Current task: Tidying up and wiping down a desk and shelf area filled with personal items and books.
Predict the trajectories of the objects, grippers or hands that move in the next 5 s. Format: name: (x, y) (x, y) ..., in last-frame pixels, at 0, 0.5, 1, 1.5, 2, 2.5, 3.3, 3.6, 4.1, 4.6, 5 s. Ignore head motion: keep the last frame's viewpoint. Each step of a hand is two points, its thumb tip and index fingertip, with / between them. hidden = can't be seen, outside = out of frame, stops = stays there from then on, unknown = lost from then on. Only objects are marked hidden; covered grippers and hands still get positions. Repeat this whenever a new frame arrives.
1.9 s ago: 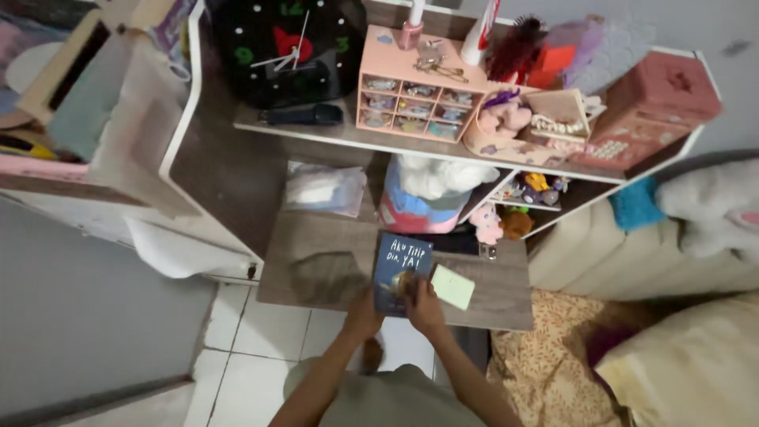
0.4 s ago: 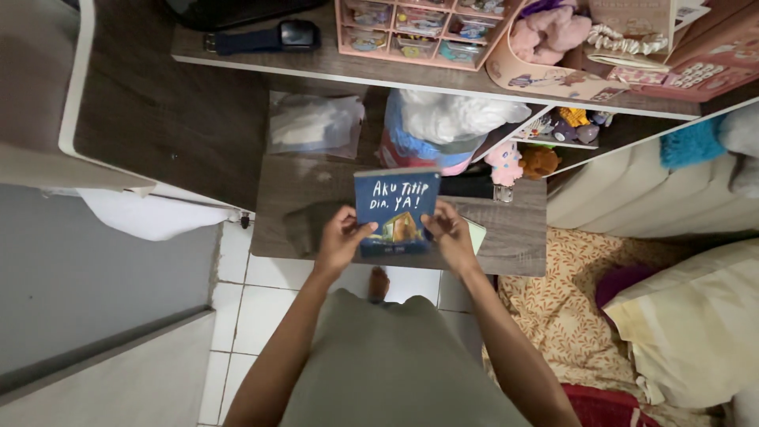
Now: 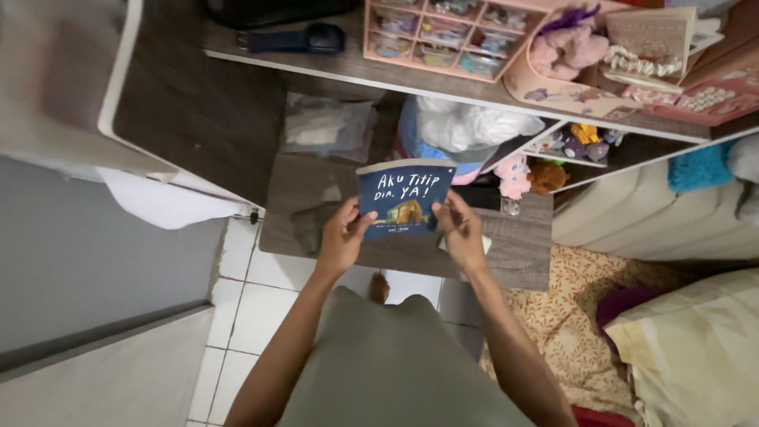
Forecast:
dark blue paperback book: (403, 202) (331, 167) (205, 56) outside outside outside outside outside outside outside outside
left hand: (374, 215)/(371, 202) (294, 214)/(282, 195) (203, 175)/(164, 118) (92, 111)/(63, 35) outside outside outside outside outside outside outside
right hand: (435, 206)/(436, 187) (369, 161)/(374, 142) (234, 161)/(244, 107) outside outside outside outside outside outside outside outside

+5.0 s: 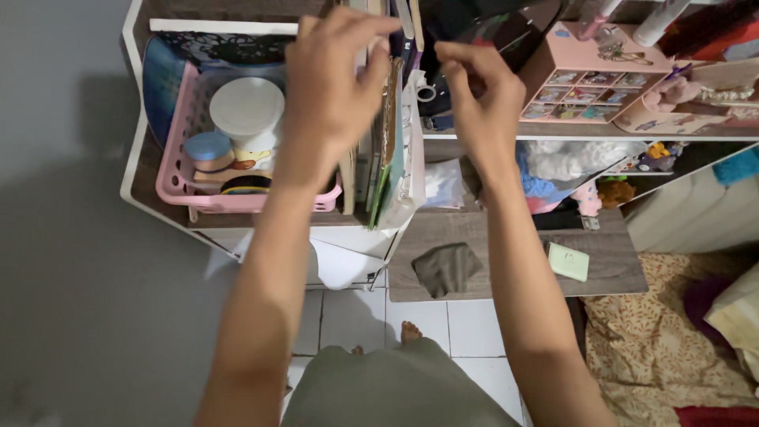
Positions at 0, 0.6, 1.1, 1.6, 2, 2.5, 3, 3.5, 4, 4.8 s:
olive gray wiping cloth: (446, 269) (450, 269) (452, 268) (454, 276) (480, 277) (560, 259) (552, 269) (625, 289) (641, 254) (562, 277)
small pale green wallet: (568, 262) (568, 262) (568, 262) (568, 262) (568, 262) (568, 262) (568, 262) (568, 262) (601, 261) (591, 221)
left hand: (380, 49)/(392, 30) (485, 276)/(513, 262) (433, 286)/(430, 264) (439, 288)/(429, 274) (469, 288)/(461, 272) (500, 274)/(493, 283) (547, 262)/(532, 251) (549, 268)/(542, 265) (567, 271)/(579, 246) (570, 248)/(558, 216)
right hand: (453, 61)/(445, 46) (497, 186)/(488, 171) (468, 271)/(466, 248) (467, 284)/(473, 247) (494, 266)/(491, 255) (560, 260)/(556, 247) (584, 288)/(582, 265) (643, 287)/(640, 281) (618, 269)/(639, 250) (539, 274)/(540, 257)

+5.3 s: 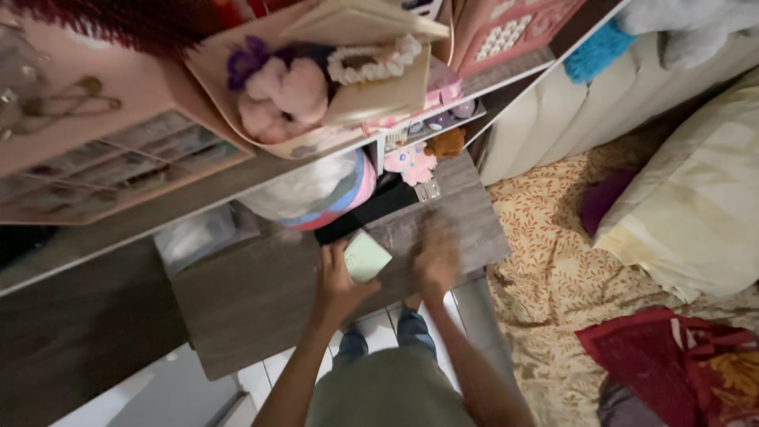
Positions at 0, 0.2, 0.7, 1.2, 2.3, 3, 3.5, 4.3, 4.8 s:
olive gray wiping cloth: (435, 235) (395, 280) (435, 221) (463, 206) (453, 184) (449, 199) stops
small pale green wallet: (365, 256) (364, 244) (393, 221) (387, 240) (346, 250) (313, 249) (333, 257) (312, 263) (298, 277)
black belt with silver buckle: (374, 206) (374, 206) (374, 194) (380, 217) (359, 228) (353, 243) (372, 246) (394, 220) (411, 231)
left hand: (378, 285)/(346, 240) (374, 272)/(345, 230) (392, 248)/(381, 199) (382, 264)/(380, 219) (340, 265)/(333, 233) (328, 272)/(294, 232) (340, 284)/(321, 242) (317, 280)/(294, 247) (387, 249)/(413, 236)
right hand: (422, 246)/(434, 222) (371, 304)/(361, 284) (429, 239)/(432, 209) (449, 220)/(453, 189) (440, 204)/(438, 172) (374, 252)/(354, 215) (398, 259)/(375, 226) (430, 262)/(433, 213) (442, 317)/(462, 279)

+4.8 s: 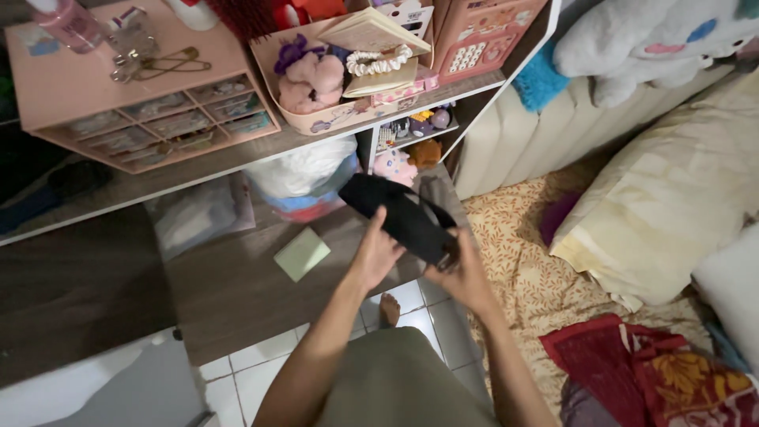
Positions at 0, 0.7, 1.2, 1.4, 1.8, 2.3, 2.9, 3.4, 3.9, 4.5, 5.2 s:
black belt with silver buckle: (401, 218) (403, 205) (398, 214) (400, 214) (396, 207) (465, 188) (474, 190) (368, 241) (353, 255) (360, 247) (357, 256)
left hand: (382, 216)/(403, 211) (391, 179)/(418, 178) (418, 208)/(422, 193) (422, 209)/(425, 207) (401, 184)/(416, 191) (397, 264)/(398, 268) (334, 255)/(348, 251) (332, 247)/(326, 230) (359, 252)/(330, 210) (354, 231)/(352, 221) (341, 225)/(350, 214)
right hand: (426, 269)/(443, 236) (430, 261)/(446, 233) (428, 257)/(424, 249) (421, 257)/(423, 246) (401, 262)/(421, 213) (492, 191)/(475, 178) (483, 224)/(472, 217) (383, 267)/(397, 271) (352, 257)/(349, 219) (367, 218)/(368, 215) (368, 234)/(363, 218)

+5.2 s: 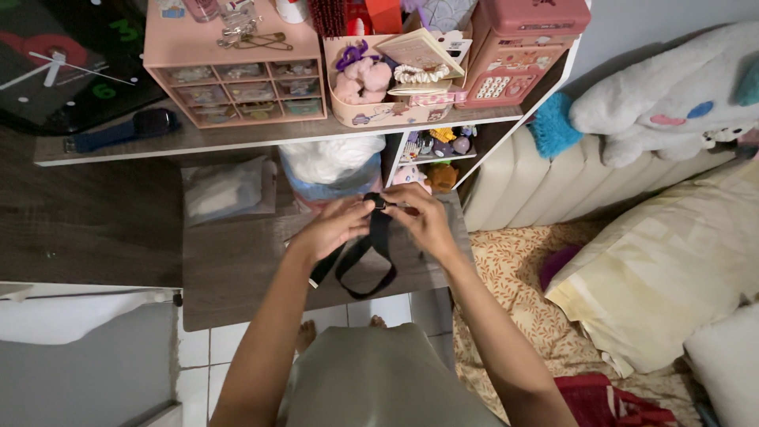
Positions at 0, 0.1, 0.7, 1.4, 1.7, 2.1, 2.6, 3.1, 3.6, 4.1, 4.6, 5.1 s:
black belt with silver buckle: (374, 231) (374, 229) (374, 225) (378, 213) (383, 214) (381, 211) (387, 212) (384, 204) (387, 211) (385, 204) (385, 206) (382, 198)
left hand: (364, 204)/(372, 199) (368, 208)/(372, 195) (373, 222)/(372, 211) (373, 219)/(372, 188) (373, 220)/(374, 204) (375, 219)/(380, 202) (373, 219)/(375, 202) (376, 212)/(381, 208) (374, 210)/(380, 211) (382, 226)/(377, 174) (369, 210)/(376, 206) (371, 208)/(376, 188)
right hand: (388, 211)/(386, 196) (390, 209)/(385, 192) (382, 217)/(387, 203) (393, 214)/(393, 183) (385, 219)/(387, 191) (401, 219)/(386, 197) (392, 218)/(393, 191) (403, 204)/(409, 170) (399, 211)/(397, 187) (393, 217)/(399, 178) (386, 211)/(388, 186) (402, 197)/(411, 158)

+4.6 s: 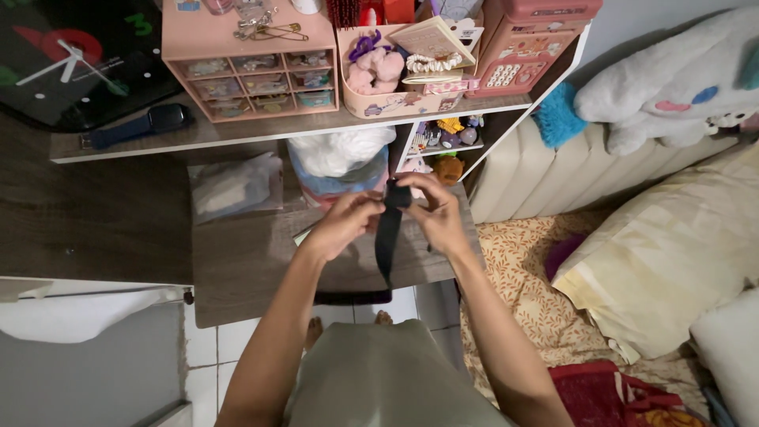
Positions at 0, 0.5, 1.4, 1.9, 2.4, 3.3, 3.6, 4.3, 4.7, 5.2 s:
black belt with silver buckle: (396, 202) (393, 193) (389, 196) (396, 186) (387, 194) (386, 196) (388, 193) (393, 190) (381, 194) (384, 203)
left hand: (380, 206)/(386, 202) (383, 203)/(386, 183) (388, 206)/(374, 176) (382, 203)/(374, 183) (383, 208)/(384, 187) (377, 200)/(384, 183) (382, 221)/(376, 162) (376, 187)/(383, 196) (377, 204)/(381, 178) (374, 204)/(382, 178)
right hand: (398, 206)/(400, 181) (413, 191)/(422, 153) (411, 190)/(399, 163) (396, 203)/(401, 165) (409, 209)/(392, 186) (399, 206)/(392, 181) (395, 205)/(399, 161) (398, 203)/(394, 178) (390, 207)/(402, 161) (392, 219)/(387, 184)

